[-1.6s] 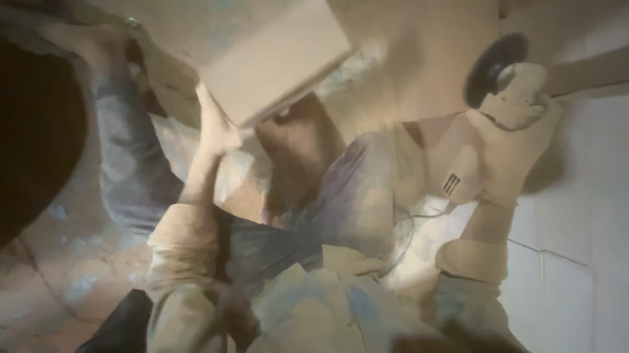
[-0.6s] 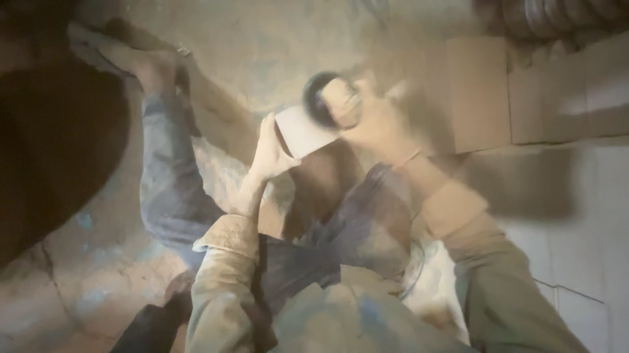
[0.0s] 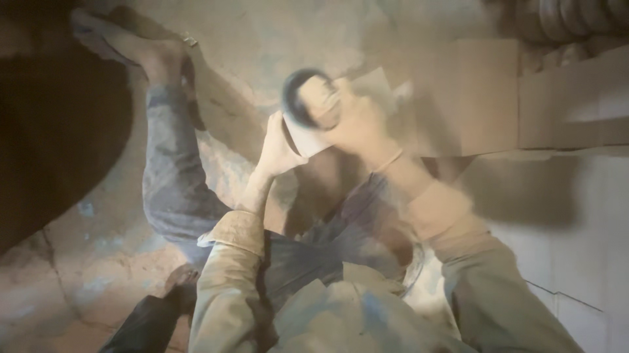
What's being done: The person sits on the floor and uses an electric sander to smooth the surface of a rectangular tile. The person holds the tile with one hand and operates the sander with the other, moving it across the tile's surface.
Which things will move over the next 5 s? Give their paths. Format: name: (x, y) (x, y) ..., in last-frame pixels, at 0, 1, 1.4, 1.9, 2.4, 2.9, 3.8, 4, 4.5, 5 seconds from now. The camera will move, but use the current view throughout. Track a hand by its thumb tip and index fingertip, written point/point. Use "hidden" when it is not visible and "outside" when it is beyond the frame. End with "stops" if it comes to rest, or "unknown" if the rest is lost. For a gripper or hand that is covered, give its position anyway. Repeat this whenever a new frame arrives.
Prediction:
angle grinder sander: (318, 101) (392, 115) (330, 137) (415, 122) (374, 140) (383, 117) (334, 110) (316, 145) (392, 125) (359, 138)
right hand: (314, 122)/(331, 87) (385, 141)/(410, 105) (334, 158)/(348, 121) (399, 148)/(430, 112) (370, 168)/(393, 127) (375, 146)/(401, 109) (326, 142)/(346, 101) (322, 172)/(334, 129) (385, 150)/(411, 115) (352, 169)/(376, 125)

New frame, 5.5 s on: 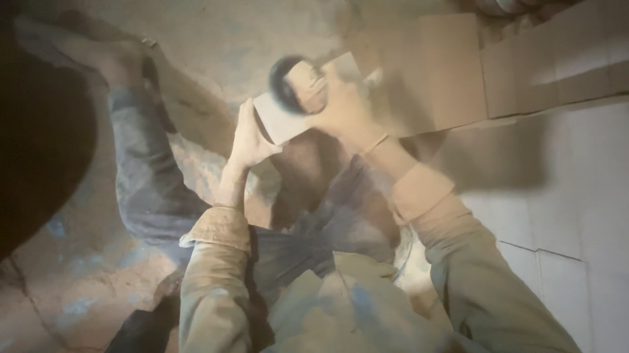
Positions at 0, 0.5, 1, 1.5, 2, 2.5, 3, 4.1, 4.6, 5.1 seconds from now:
angle grinder sander: (305, 87) (369, 101) (294, 103) (352, 89) (434, 161) (410, 180) (393, 191) (424, 238) (426, 211) (432, 217)
thick rectangular tile: (300, 102) (307, 97) (323, 86) (300, 100) (320, 93) (297, 100) (55, 114) (78, 173) stops
thick rectangular tile: (453, 70) (453, 70) (453, 70) (453, 70) (453, 70) (453, 70) (453, 70) (453, 70) (479, 95) (487, 61)
left hand: (286, 140)/(260, 95) (282, 140)/(257, 95) (289, 136)/(263, 97) (284, 138)/(260, 97) (325, 131)/(308, 86) (324, 108)/(313, 47) (16, 153)/(16, 142) (376, 121)/(371, 107) (439, 136)/(431, 134) (424, 86)/(402, 83)
right hand: (308, 119)/(323, 73) (363, 131)/(387, 91) (303, 131)/(312, 89) (351, 118)/(381, 62) (449, 163)/(430, 145) (425, 178)/(396, 183) (410, 188)/(390, 186) (434, 230)/(416, 222) (426, 217)/(410, 210) (428, 211)/(414, 204)

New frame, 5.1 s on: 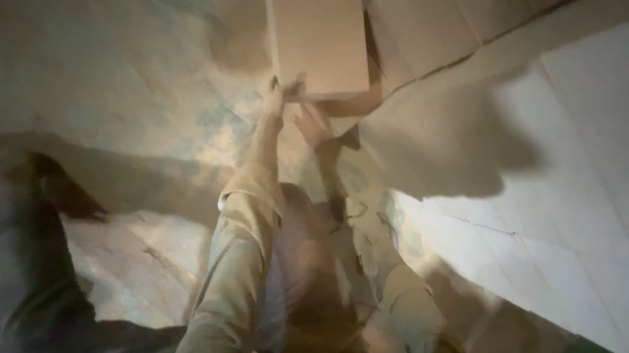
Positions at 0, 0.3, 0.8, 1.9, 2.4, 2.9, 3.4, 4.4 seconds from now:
angle grinder sander: (360, 224) (360, 224) (359, 228) (199, 217) (196, 206) (233, 170) (132, 245) (253, 165)
thick rectangular tile: (320, 47) (314, 47) (199, 166) (167, 244) (176, 245) (190, 228) (176, 236) (164, 240)
left hand: (300, 84)/(283, 84) (281, 96)/(284, 95) (165, 221)/(132, 187) (190, 239)/(153, 208) (188, 237)/(158, 215) (194, 229)/(158, 208) (190, 237)/(156, 213) (186, 237)/(155, 213)
right hand: (363, 215)/(352, 208) (364, 215)/(353, 207) (362, 218)/(354, 207) (218, 230)/(232, 182) (225, 207)/(230, 180) (247, 187)/(263, 146) (168, 239)/(159, 209) (264, 180)/(281, 142)

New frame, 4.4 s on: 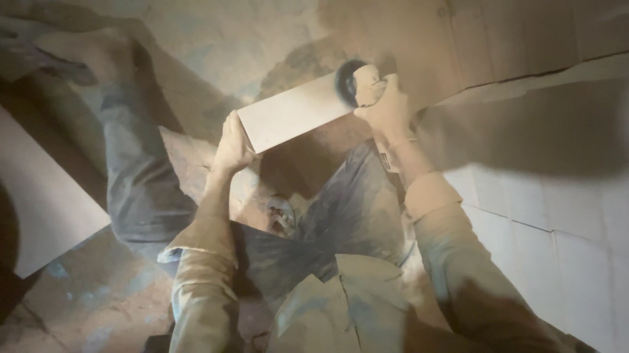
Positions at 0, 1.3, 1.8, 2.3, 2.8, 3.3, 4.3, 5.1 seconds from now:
angle grinder sander: (366, 87) (324, 80) (268, 119) (380, 91) (307, 94) (305, 87) (342, 91) (410, 110)
thick rectangular tile: (305, 111) (305, 107) (317, 105) (305, 107) (306, 109) (303, 102) stops
left hand: (261, 144)/(246, 111) (259, 148)/(233, 106) (246, 130)/(231, 107) (254, 142)/(232, 108) (257, 148)/(230, 107) (266, 139)/(227, 96) (269, 132)/(238, 91) (259, 149)/(228, 102)
right hand: (356, 111)/(383, 81) (313, 106)/(339, 66) (281, 137)/(283, 103) (364, 115)/(397, 87) (308, 115)/(323, 86) (301, 111)/(320, 77) (334, 111)/(352, 77) (396, 124)/(425, 98)

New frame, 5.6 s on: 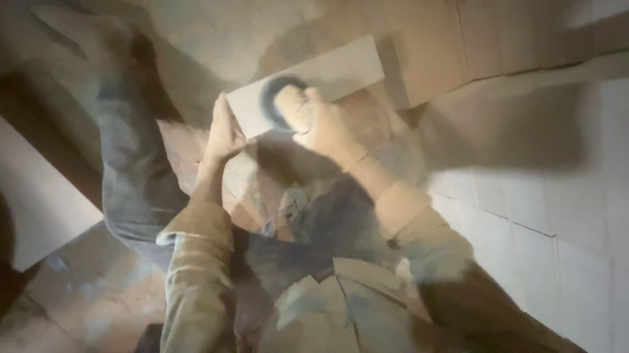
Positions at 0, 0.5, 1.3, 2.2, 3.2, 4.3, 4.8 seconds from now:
angle grinder sander: (292, 107) (375, 71) (377, 86) (374, 96) (242, 85) (425, 86) (484, 66)
thick rectangular tile: (307, 84) (307, 88) (305, 91) (302, 93) (302, 92) (307, 87) (304, 71)
left hand: (265, 135)/(230, 92) (265, 133)/(234, 92) (263, 136)/(235, 96) (256, 140)/(224, 96) (256, 144)/(221, 99) (245, 125)/(210, 81) (323, 84)/(311, 36)
right hand: (293, 132)/(304, 94) (364, 98)/(393, 67) (365, 111)/(394, 78) (365, 118)/(395, 86) (241, 116)/(255, 72) (404, 99)/(447, 75) (455, 81)/(504, 58)

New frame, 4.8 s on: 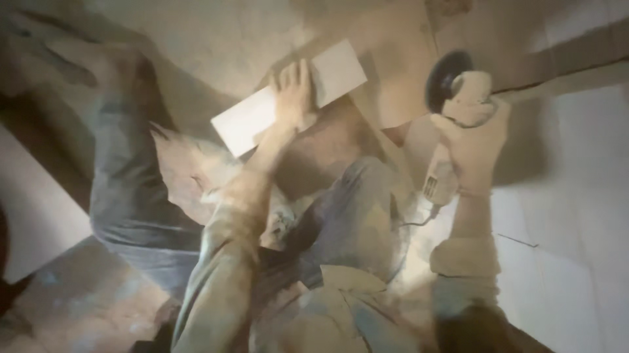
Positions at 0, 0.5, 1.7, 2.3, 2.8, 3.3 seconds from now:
angle grinder sander: (462, 103) (426, 111) (314, 96) (249, 144) (268, 132) (315, 105)
thick rectangular tile: (290, 98) (266, 117) (281, 129) (280, 125) (280, 119) (280, 127)
left hand: (310, 110)/(297, 64) (252, 160)/(208, 115) (262, 165)/(229, 124) (265, 164)/(237, 122) (262, 159)/(228, 121) (266, 162)/(233, 123)
right hand: (434, 117)/(481, 95) (398, 128)/(445, 92) (309, 122)/(330, 81) (260, 168)/(262, 129) (272, 162)/(283, 115) (316, 132)/(333, 88)

